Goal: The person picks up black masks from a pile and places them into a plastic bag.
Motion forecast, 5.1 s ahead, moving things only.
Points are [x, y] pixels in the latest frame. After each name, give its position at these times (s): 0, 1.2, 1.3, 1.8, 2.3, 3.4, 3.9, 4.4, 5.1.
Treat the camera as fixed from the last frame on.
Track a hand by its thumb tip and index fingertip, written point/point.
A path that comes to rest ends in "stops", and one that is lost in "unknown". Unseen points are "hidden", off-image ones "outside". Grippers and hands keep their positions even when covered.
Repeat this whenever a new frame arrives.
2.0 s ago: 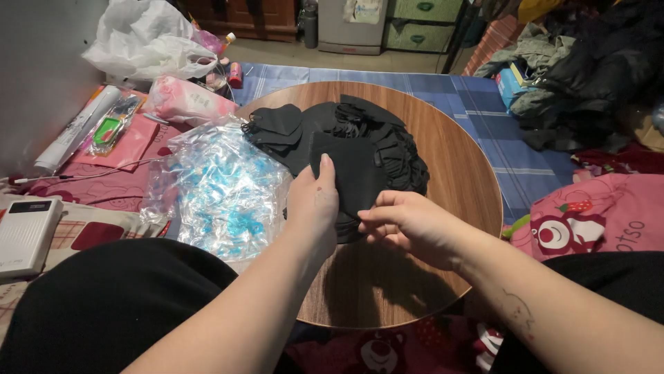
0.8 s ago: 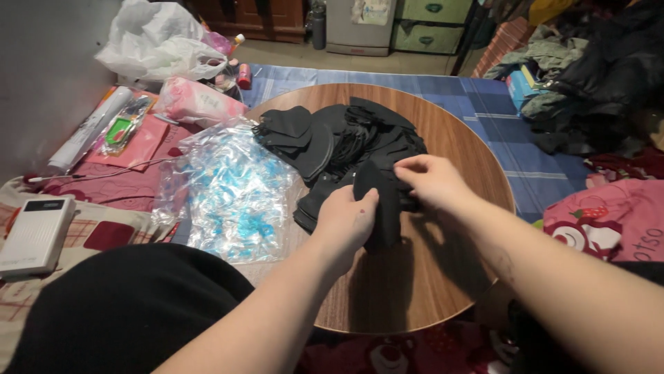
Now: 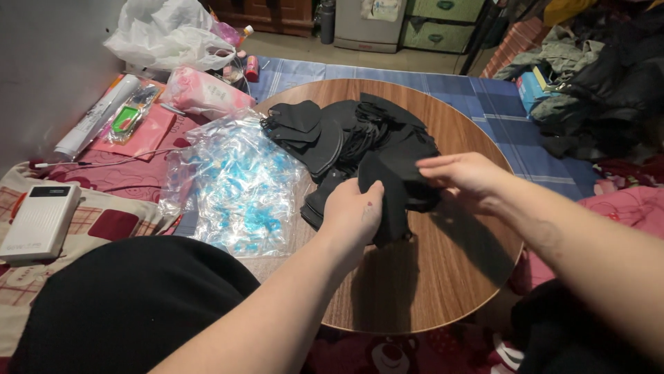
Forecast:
stack of black masks: [386, 199] [382, 197] [384, 196] [380, 204] [394, 204] [367, 178] [366, 188] [373, 190] [381, 206]
black mask: [415, 175] [430, 145] [434, 160] [398, 194] [404, 205] hidden hidden hidden hidden
black mask: hidden hidden hidden hidden hidden [427, 203] [417, 187] [431, 139] [391, 198]
left hand: [376, 179]/[367, 186] [374, 176]/[373, 181] [375, 172]/[374, 175] [357, 148]/[378, 175] [386, 157]/[398, 183] [336, 151]/[341, 163] [339, 162]/[338, 172] [347, 162]/[346, 171] [358, 140]/[376, 177]
right hand: [417, 174]/[415, 164] [437, 129]/[439, 133] [429, 134]/[428, 133] [388, 183]/[395, 177] [391, 193]/[396, 186] [412, 163]/[408, 162] [415, 201]/[446, 171] [443, 118]/[436, 123] [388, 181]/[391, 174]

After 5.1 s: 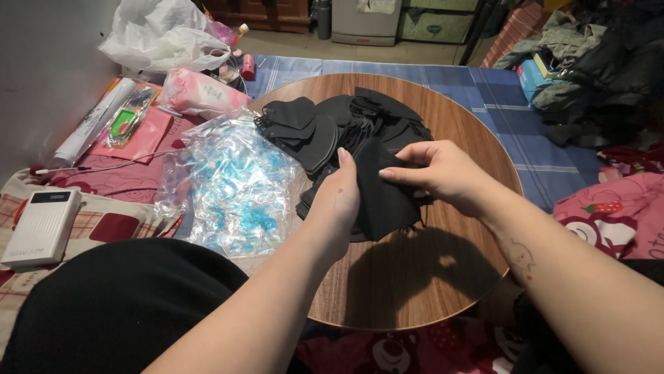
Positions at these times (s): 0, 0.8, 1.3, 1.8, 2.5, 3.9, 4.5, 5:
stack of black masks: [373, 203] [382, 196] [375, 184] [373, 191] [371, 190] [375, 194] [375, 192] [378, 205]
black mask: hidden hidden hidden hidden [412, 150] [409, 161] [440, 155] [404, 192]
left hand: [346, 135]/[369, 172] [370, 161]/[374, 170] [345, 159]/[346, 164] [348, 167]/[343, 172] [345, 167]/[345, 174] [352, 170]/[347, 177] [353, 166]/[350, 172] [355, 145]/[378, 169]
right hand: [383, 176]/[386, 169] [385, 164]/[390, 140] [397, 166]/[405, 176] [415, 152]/[426, 139] [446, 140]/[440, 142] [409, 171]/[398, 140] [420, 129]/[420, 122] [379, 170]/[391, 166]

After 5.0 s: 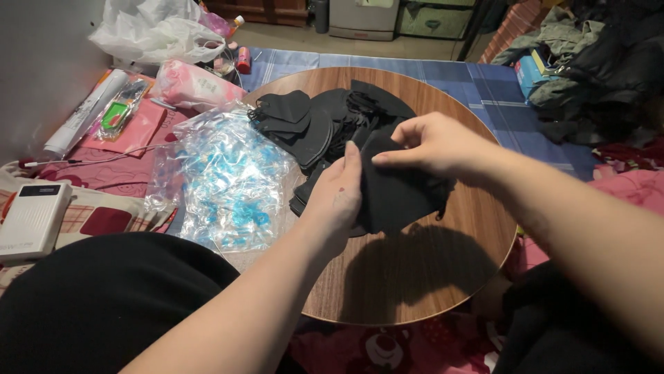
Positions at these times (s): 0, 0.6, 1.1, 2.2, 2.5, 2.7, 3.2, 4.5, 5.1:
black mask: hidden hidden hidden hidden hidden hidden [400, 158] [389, 190] [393, 193]
left hand: [351, 136]/[374, 162] [376, 154]/[381, 170] [361, 155]/[366, 164] [353, 168]/[353, 176] [353, 168]/[355, 176] [354, 168]/[355, 177] [358, 174]/[356, 182] [341, 147]/[366, 165] [376, 144]/[384, 162]
right hand: [375, 162]/[387, 159] [369, 167]/[380, 166] [361, 166]/[368, 163] [398, 174]/[391, 139] [398, 173]/[388, 138] [397, 175]/[383, 139] [394, 177]/[394, 136] [365, 152]/[377, 155] [369, 151]/[378, 155]

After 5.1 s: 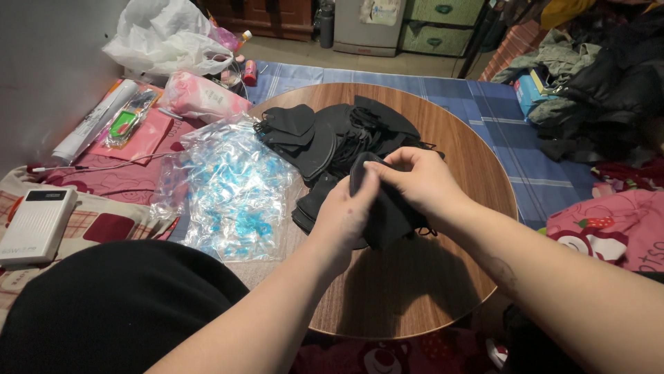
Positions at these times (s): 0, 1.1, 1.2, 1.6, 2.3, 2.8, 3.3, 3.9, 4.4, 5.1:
black mask: hidden hidden hidden hidden [431, 173] [406, 198] [397, 197] [403, 205] [400, 202] hidden
left hand: [378, 159]/[385, 177] [352, 185]/[350, 185] [354, 189]/[353, 190] [361, 198]/[357, 199] [351, 188]/[352, 188] [391, 179]/[387, 172] [353, 151]/[388, 169] [379, 160]/[384, 174] [375, 169]/[378, 171] [363, 180]/[365, 184]
right hand: [371, 166]/[379, 169] [403, 153]/[407, 153] [409, 163]/[412, 152] [398, 182]/[386, 158] [426, 152]/[423, 140] [381, 164]/[390, 163] [381, 161]/[392, 160] [379, 168]/[389, 165] [375, 161]/[382, 176] [412, 171]/[403, 150]

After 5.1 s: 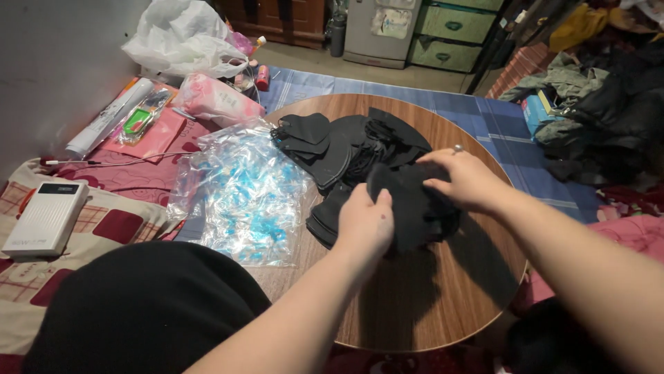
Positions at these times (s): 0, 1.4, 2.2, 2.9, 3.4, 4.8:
stack of black masks: [407, 210] [408, 224] [388, 209] [392, 216] [396, 215] [397, 212]
black mask: hidden [424, 187] [419, 188] [407, 203] [408, 205] hidden
left hand: [381, 189]/[381, 193] [384, 199]/[380, 202] [377, 179]/[373, 182] [364, 159]/[383, 178] [367, 156]/[383, 176] [368, 190]/[362, 194]
right hand: [426, 183]/[419, 162] [428, 199]/[417, 177] [419, 156]/[424, 149] [393, 175]/[402, 174] [393, 175]/[400, 172] [415, 180]/[415, 171]

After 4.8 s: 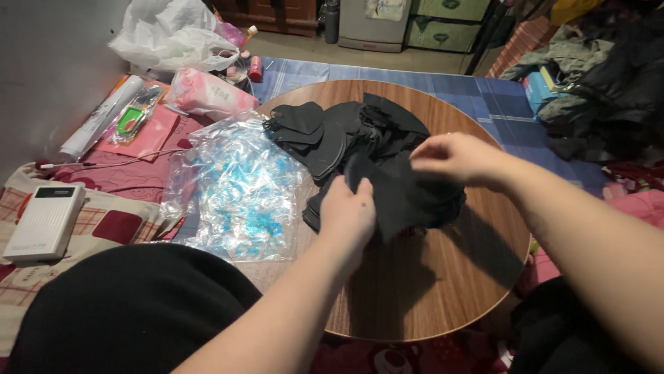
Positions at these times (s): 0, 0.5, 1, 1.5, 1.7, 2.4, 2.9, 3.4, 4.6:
stack of black masks: [392, 201] [397, 208] [395, 204] [395, 202] [392, 210] [395, 206] [402, 209] [397, 204] [395, 219]
black mask: hidden hidden [441, 179] [438, 171] [425, 191] [412, 195] [410, 208] hidden hidden
left hand: [361, 178]/[356, 184] [376, 186]/[367, 188] [370, 184]/[367, 188] [379, 171]/[379, 177] [402, 155]/[401, 165] [365, 141]/[398, 166] [396, 172]/[386, 175] [368, 179]/[366, 182] [369, 200]/[363, 205]
right hand: [411, 166]/[411, 157] [424, 188]/[398, 172] [436, 164]/[437, 153] [420, 143]/[425, 137] [406, 160]/[416, 157] [395, 159]/[406, 160] [390, 173]/[400, 175] [399, 172]/[407, 190] [414, 192]/[409, 167]

